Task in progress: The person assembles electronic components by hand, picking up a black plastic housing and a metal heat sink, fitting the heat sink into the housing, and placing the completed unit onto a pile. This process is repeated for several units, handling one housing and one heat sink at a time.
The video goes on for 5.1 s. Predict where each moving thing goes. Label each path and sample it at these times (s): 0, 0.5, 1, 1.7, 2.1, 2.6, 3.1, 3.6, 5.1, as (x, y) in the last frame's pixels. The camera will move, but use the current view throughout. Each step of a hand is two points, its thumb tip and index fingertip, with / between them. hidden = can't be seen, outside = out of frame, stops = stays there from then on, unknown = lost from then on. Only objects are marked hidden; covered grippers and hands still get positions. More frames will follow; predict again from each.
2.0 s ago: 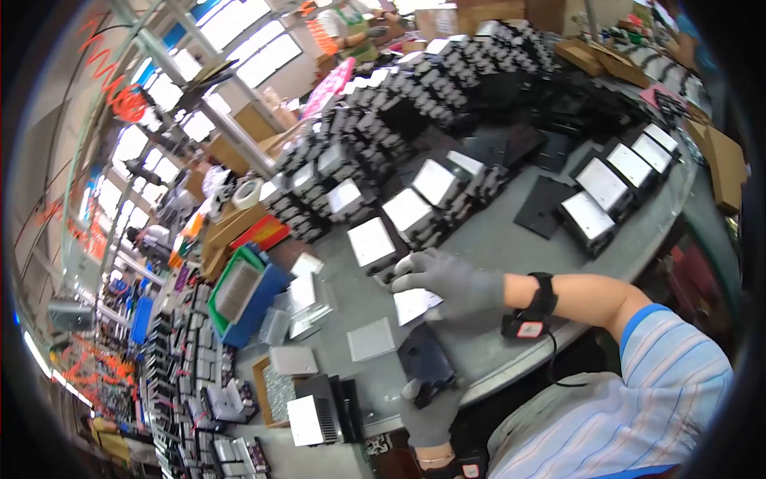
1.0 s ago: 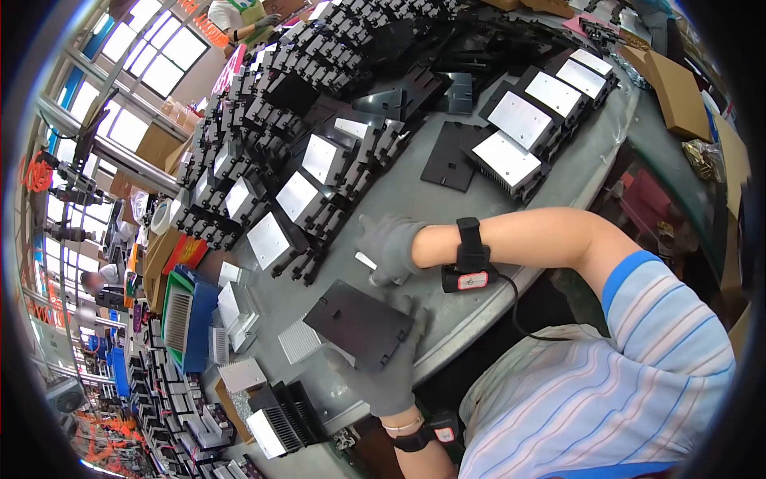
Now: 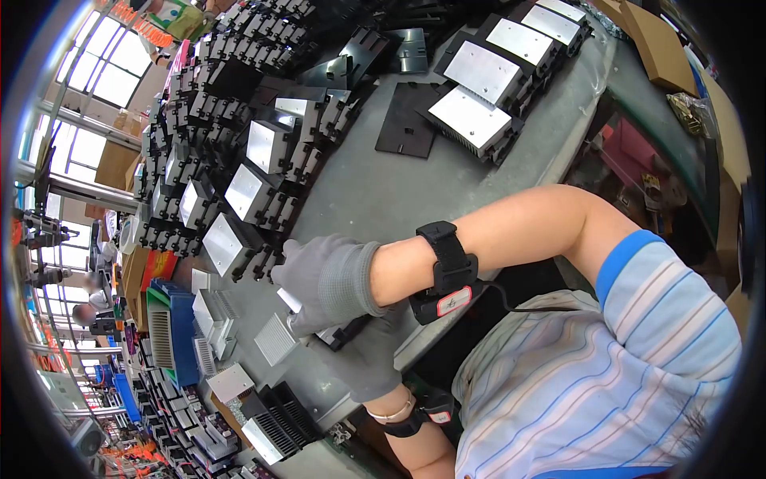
black plastic housing: (343, 332) (323, 331) (267, 157) (276, 139) stops
silver finned heat sink: (302, 307) (268, 310) (254, 145) (264, 141) stops
black plastic housing: (408, 120) (408, 120) (378, 142) (316, 192) (300, 411) (312, 384) (311, 346) (331, 340) (336, 348)
silver finned heat sink: (275, 340) (275, 340) (275, 340) (275, 340) (276, 345) (279, 349) (310, 293) (294, 320) (315, 347)
left hand: (297, 326)/(326, 285) (261, 339)/(288, 282) (264, 306)/(259, 282) (361, 287)/(339, 261) (279, 450)/(271, 396) (292, 397)/(295, 354) (278, 366)/(291, 322) (312, 328)/(302, 311) (359, 316)/(314, 303)
right hand: (304, 326)/(305, 281) (266, 322)/(259, 282) (257, 156)/(268, 124) (307, 153)/(294, 149) (255, 350)/(262, 329) (245, 325)/(248, 339) (294, 300)/(299, 269) (295, 337)/(303, 300) (292, 339)/(313, 302)

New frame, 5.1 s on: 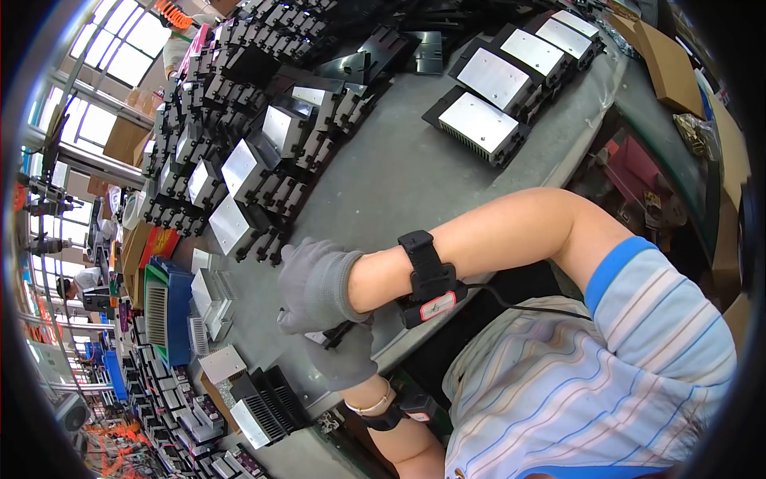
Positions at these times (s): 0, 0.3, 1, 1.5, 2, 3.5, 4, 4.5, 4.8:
black plastic housing: (334, 331) (334, 329) (328, 292) (266, 131) (277, 111) stops
silver finned heat sink: (314, 328) (315, 326) (300, 271) (256, 131) (262, 120) stops
silver finned heat sink: hidden hidden hidden hidden hidden hidden hidden (350, 193) (371, 206)
left hand: (359, 301)/(315, 286) (365, 295)/(318, 285) (265, 292)/(309, 240) (283, 225)/(293, 203) (320, 211)/(333, 191) unknown
right hand: (291, 319)/(315, 285) (294, 317)/(316, 281) (304, 283)/(307, 241) (245, 114)/(266, 86) outside unknown

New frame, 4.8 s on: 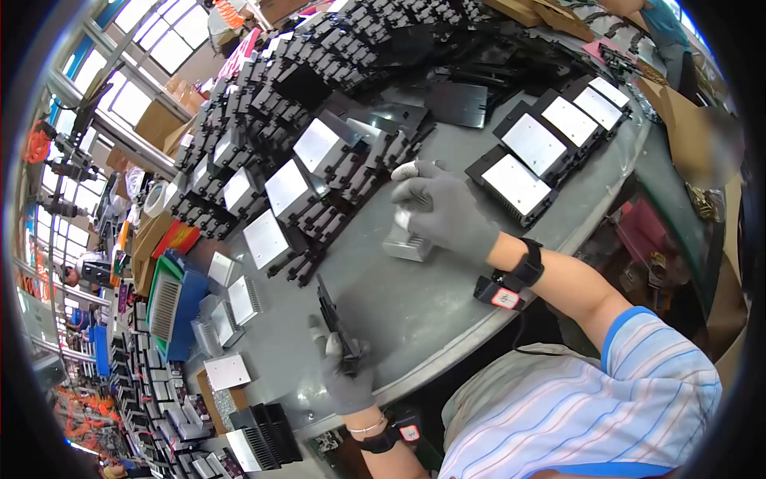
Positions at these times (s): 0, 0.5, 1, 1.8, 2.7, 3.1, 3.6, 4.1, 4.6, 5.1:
black plastic housing: (335, 323) (335, 320) (298, 363) (360, 364) (366, 369) (286, 365) (288, 402) (309, 371) (229, 296) hidden
silver finned heat sink: (408, 224) (396, 264) (366, 333) (341, 355) (348, 366) (305, 387) (297, 413) (302, 382) (216, 301) (241, 240)
silver finned heat sink: (242, 301) (242, 301) (242, 301) (242, 301) (242, 301) (242, 301) (242, 301) (242, 301) (302, 352) (339, 349)
left hand: (337, 344)/(325, 317) (367, 332)/(321, 312) (269, 384)/(288, 341) (309, 365)/(330, 331) (355, 361)/(340, 332) (282, 399)/(294, 362) (296, 446)/(290, 385) (296, 393)/(293, 374) (214, 307)/(212, 299) (239, 240)/(236, 241)
right hand: (399, 221)/(398, 202) (398, 240)/(396, 233) (387, 343)/(369, 318) (308, 340)/(321, 320) (317, 359)/(324, 333) (303, 393)/(293, 361) (320, 437)/(267, 382) (275, 348)/(259, 315) (314, 361)/(278, 339) (375, 348)/(324, 333)

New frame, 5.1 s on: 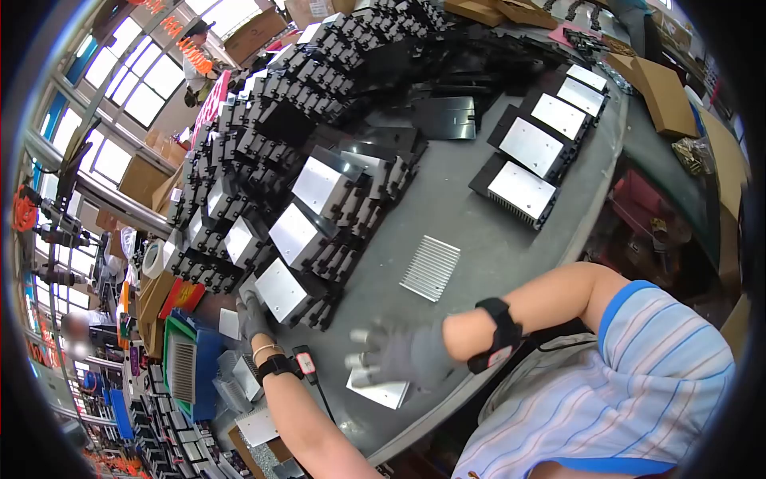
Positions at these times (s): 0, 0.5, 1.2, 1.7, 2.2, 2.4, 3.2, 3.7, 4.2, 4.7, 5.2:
silver finned heat sink: (378, 386) (388, 374) (428, 257) (434, 234) (427, 245) (427, 245) (397, 275) (388, 296) (393, 309) (433, 337) (377, 387)
silver finned heat sink: hidden hidden hidden hidden hidden hidden (399, 280) (389, 301) (393, 284) (396, 269) (396, 269)
black plastic housing: hidden hidden hidden (408, 35) (322, 383) (306, 408) (320, 391) (321, 420) (375, 385) (380, 386) (404, 391)
left hand: (249, 292)/(245, 292) (401, 381)/(344, 345) (454, 261)/(400, 226) (464, 235)/(401, 213) (316, 406)/(327, 371) (303, 416)/(300, 398) (355, 404)/(294, 399) (320, 432)/(317, 394) (367, 410)/(356, 382) (380, 408)/(359, 364) (379, 390)/(362, 363)
right hand: (413, 377)/(359, 373) (437, 108)/(438, 94) (472, 114)/(429, 99) (448, 49)/(423, 39) (378, 393)/(338, 380) (388, 316)/(372, 283) (397, 274)/(358, 244) (405, 288)/(343, 288) (406, 312)/(363, 309) (439, 347)/(423, 309) (369, 394)/(374, 352)

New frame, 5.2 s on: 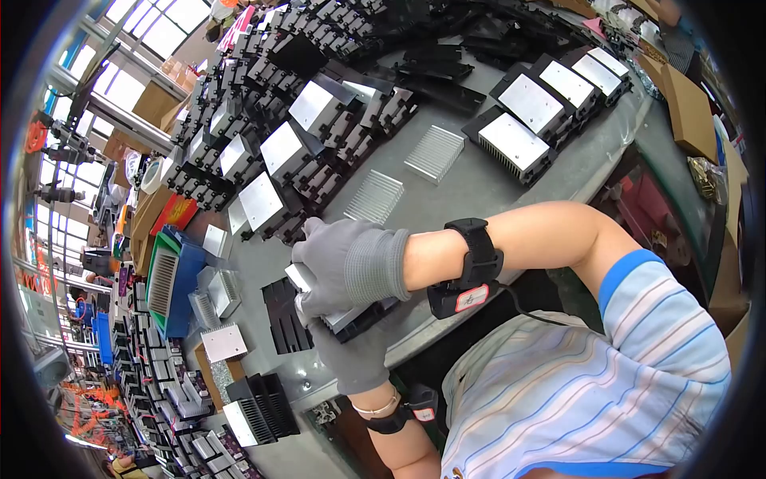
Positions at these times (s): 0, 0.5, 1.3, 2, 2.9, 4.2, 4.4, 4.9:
silver finned heat sink: (321, 297) (312, 298) (276, 312) (212, 218) (217, 242) stops
silver finned heat sink: (373, 199) (373, 199) (373, 199) (373, 199) (376, 211) (385, 227) (363, 226) (327, 266)
black plastic housing: (357, 319) (349, 321) (259, 303) hidden hidden hidden hidden hidden
black plastic housing: (315, 269) (315, 269) (315, 269) (315, 269) (292, 271) (346, 292) (357, 282) (369, 297)
left hand: (329, 307)/(323, 283) (293, 308)/(328, 274) (251, 320)/(253, 295) (211, 204)/(209, 211) (307, 317)/(258, 288) (302, 305)/(347, 270) (316, 295)/(356, 261) (317, 290)/(347, 267)
right hand: (314, 305)/(332, 267) (306, 306)/(330, 267) (260, 293)/(260, 276) (365, 252)/(314, 219) (407, 204)/(371, 174) (375, 238)/(354, 198) (366, 250)/(358, 205) (332, 285)/(343, 259)

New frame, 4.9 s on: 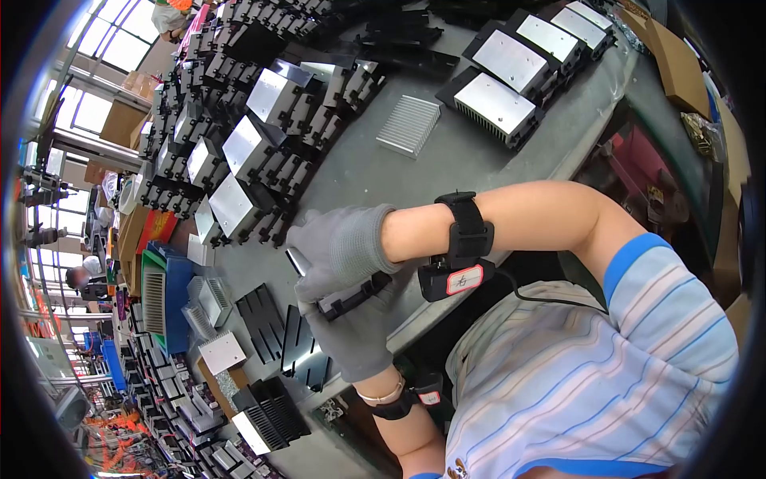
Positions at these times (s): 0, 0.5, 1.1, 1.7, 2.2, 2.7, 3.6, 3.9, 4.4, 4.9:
silver finned heat sink: (408, 126) (408, 126) (401, 126) (400, 139) (380, 203) (301, 285) (302, 291) (302, 292) (311, 308) (178, 218)
silver finned heat sink: (304, 266) (307, 280) (200, 307) (193, 215) (193, 215) (193, 215) (193, 215) (193, 215) (193, 215) hidden
black plastic housing: (349, 297) (348, 304) (204, 294) (204, 215) (204, 215) (204, 215) (204, 215) (204, 215) (204, 215) hidden
black plastic housing: (305, 350) (305, 350) (305, 350) (305, 350) (305, 333) (275, 319) (342, 313) (342, 314) (305, 318) (189, 217)
left hand: (297, 293)/(327, 262) (294, 298)/(315, 262) (198, 321)/(201, 306) (172, 236)/(177, 238) (332, 361)/(278, 325) (314, 336)/(292, 322) (371, 286)/(310, 272) (374, 289)/(310, 271) (329, 320)/(271, 295) (166, 211)/(175, 224)
right hand: (310, 287)/(321, 254) (305, 301)/(323, 267) (399, 152)/(361, 139) (403, 158)/(369, 145) (405, 218)/(382, 182) (284, 287)/(290, 240) (294, 298)/(307, 252) (293, 298)/(307, 254) (283, 302)/(291, 269) (378, 59)/(383, 49)

